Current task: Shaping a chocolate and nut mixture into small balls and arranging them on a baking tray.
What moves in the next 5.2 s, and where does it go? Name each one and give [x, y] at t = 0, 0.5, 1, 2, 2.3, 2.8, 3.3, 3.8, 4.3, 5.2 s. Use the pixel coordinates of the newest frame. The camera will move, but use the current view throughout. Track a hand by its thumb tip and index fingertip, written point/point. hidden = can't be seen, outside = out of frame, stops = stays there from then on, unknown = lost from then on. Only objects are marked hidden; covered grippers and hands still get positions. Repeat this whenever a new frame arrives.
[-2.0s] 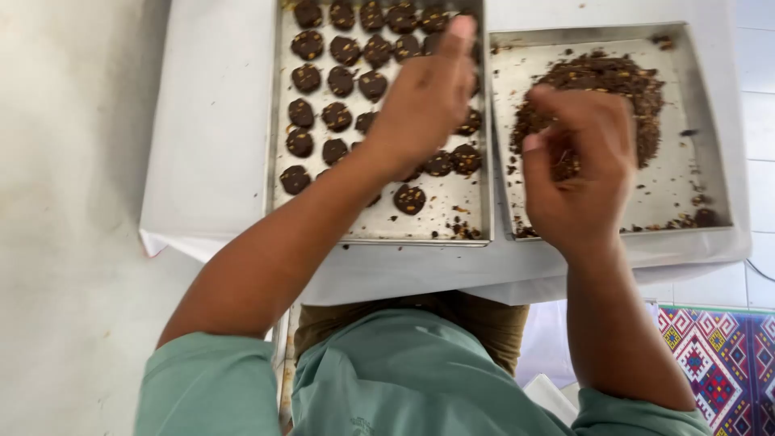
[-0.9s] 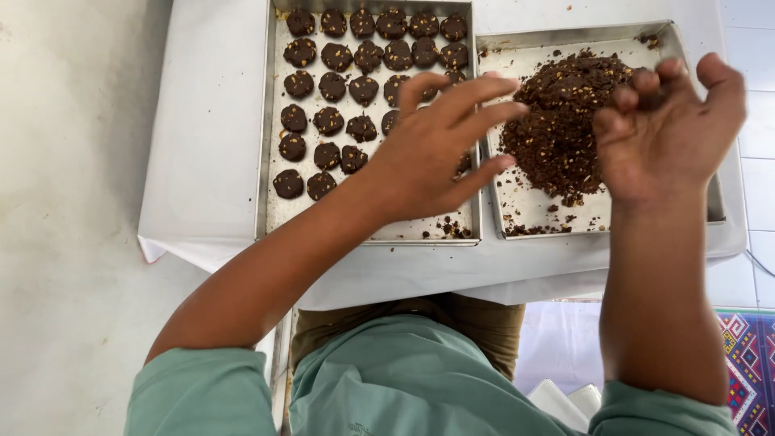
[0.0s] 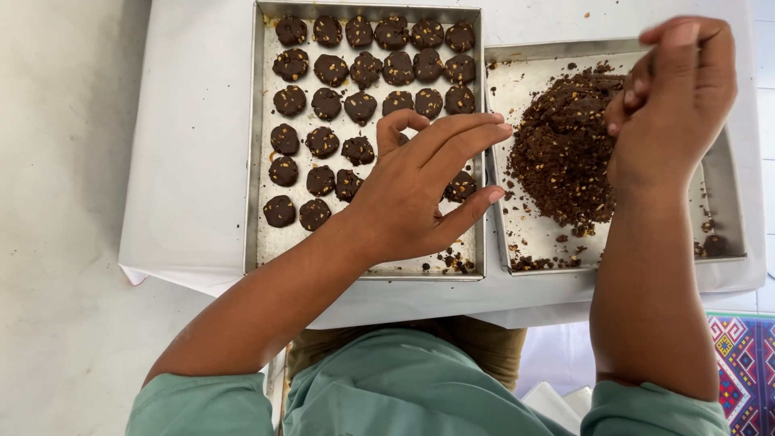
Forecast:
chocolate nut ball: hidden [651, 76] hidden hidden hidden [572, 152] [440, 198] [445, 193] [455, 205] [400, 236]
left hand: [498, 186]/[507, 135] [499, 187]/[507, 152] [497, 194]/[506, 170] [490, 187]/[494, 169] [490, 188]/[491, 171] [478, 197]/[478, 167] [424, 199]/[438, 163] [433, 206]/[433, 176] [408, 197]/[434, 172] [326, 175]/[418, 124]
right hand: [685, 22]/[650, 46] [665, 59]/[646, 49] [681, 48]/[617, 109] [640, 69]/[596, 117] [606, 103]/[583, 109] [515, 144]/[535, 112] [428, 211]/[437, 178] [446, 217]/[467, 193] [449, 219]/[472, 194] [400, 306]/[413, 229]

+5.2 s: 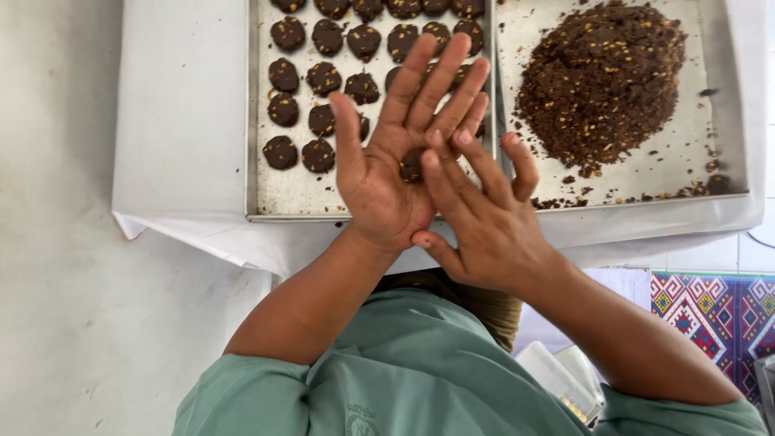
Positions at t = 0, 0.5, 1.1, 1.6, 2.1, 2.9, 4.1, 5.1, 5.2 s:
chocolate nut ball: [413, 166] [417, 166] [416, 193] [403, 203] [417, 204] [442, 205] [445, 163] stops
left hand: [334, 104]/[431, 45] [336, 96]/[439, 31] [345, 124]/[443, 76] [308, 168]/[388, 90] [301, 136]/[326, 168] [369, 151]/[428, 104] [487, 301]/[518, 303] [367, 347]/[430, 359] [375, 326]/[451, 327]
right hand: [414, 237]/[427, 157] [427, 252]/[425, 164] [440, 281]/[421, 201] [454, 282]/[436, 204] [467, 211]/[462, 197] [438, 211]/[446, 189] [508, 146]/[505, 138] [522, 137]/[517, 129] [565, 121]/[572, 105]

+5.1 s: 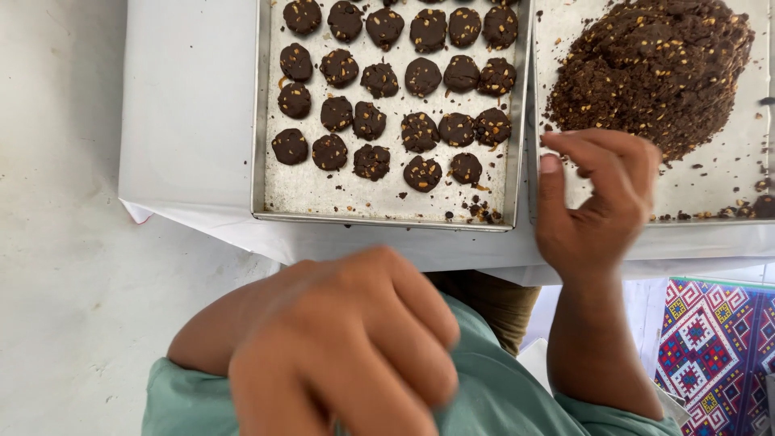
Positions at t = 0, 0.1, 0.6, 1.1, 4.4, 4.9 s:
small clump of chocolate nut crumbs: hidden hidden hidden hidden [601, 200] [559, 209]
left hand: [362, 429]/outside [372, 404]/[461, 410] [446, 238]/[462, 217] [455, 241]/[465, 228] unknown
right hand: [553, 149]/[548, 139] [603, 134]/[614, 117] [639, 160]/[667, 151] [588, 186]/[607, 166] [585, 209]/[583, 185] [550, 219]/[536, 203]

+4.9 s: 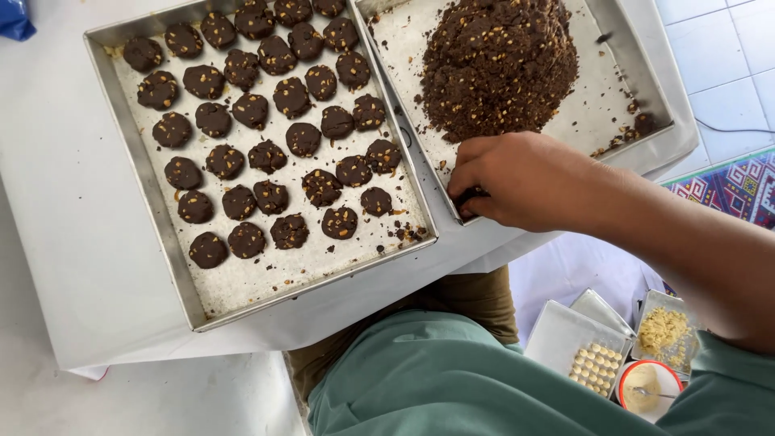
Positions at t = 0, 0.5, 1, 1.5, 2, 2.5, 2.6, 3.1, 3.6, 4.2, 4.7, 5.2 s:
small clump of chocolate nut crumbs: [470, 197] [472, 200] [476, 200] [472, 192] [463, 184] [454, 176] [460, 148] [466, 133] [389, 201] [317, 307] hidden hidden
right hand: [465, 210]/[449, 200] [520, 187]/[461, 197] [529, 182]/[485, 191] [518, 178]/[470, 210] [501, 194]/[473, 217] [479, 186]/[458, 190] [474, 159]/[457, 142] [479, 143]/[466, 109] [433, 235]/[393, 234] [567, 68]/[581, 23] [558, 78]/[584, 40] [542, 91]/[554, 30]

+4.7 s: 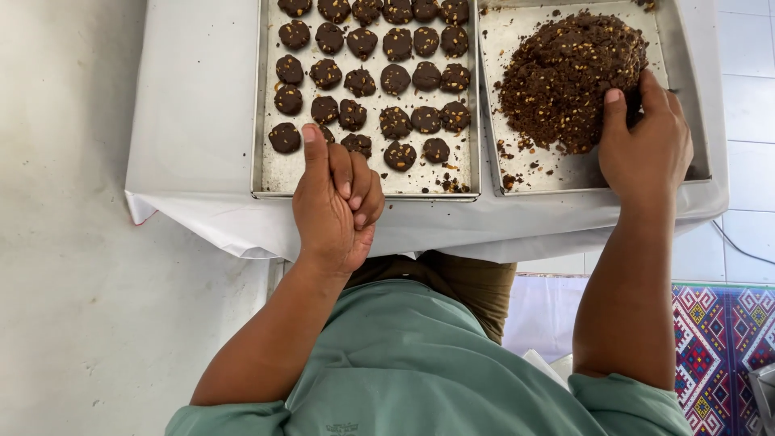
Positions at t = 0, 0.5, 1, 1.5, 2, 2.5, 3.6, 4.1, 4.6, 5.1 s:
left hand: [306, 133]/[339, 193] [305, 125]/[336, 189] [308, 125]/[339, 188] [315, 126]/[343, 189] [302, 120]/[337, 184] [300, 109]/[333, 176] [305, 106]/[337, 157] [304, 101]/[336, 163] [302, 99]/[334, 161] [319, 88]/[366, 95]
right hand: [617, 93]/[648, 72] [601, 98]/[628, 48] [606, 98]/[628, 59] [624, 100]/[626, 89] [571, 139]/[581, 144] [528, 110]/[531, 79] [511, 140]/[499, 125] [525, 172]/[497, 133] [507, 178]/[497, 166] [512, 173]/[503, 163]

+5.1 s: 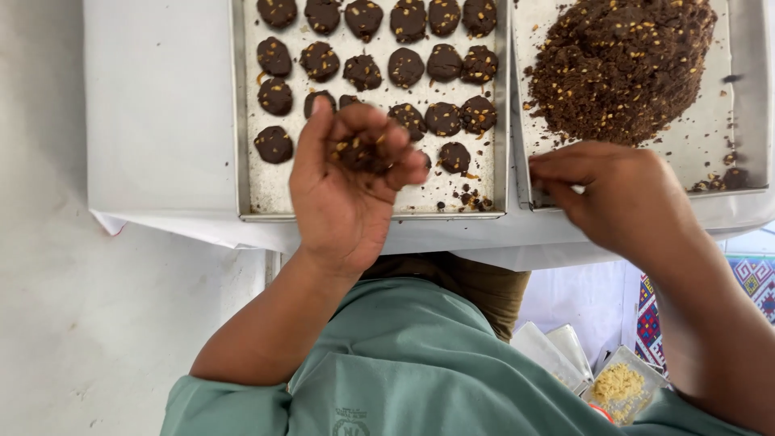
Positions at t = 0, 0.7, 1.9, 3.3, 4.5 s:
left hand: [318, 107]/[381, 119] [393, 113]/[455, 121] outside/[544, 96] [732, 21]/[672, 80] outside/[700, 78]
right hand: [542, 184]/[532, 170] [427, 191]/[410, 169] [588, 121]/[609, 94] [703, 102]/[701, 78] [631, 105]/[643, 78]

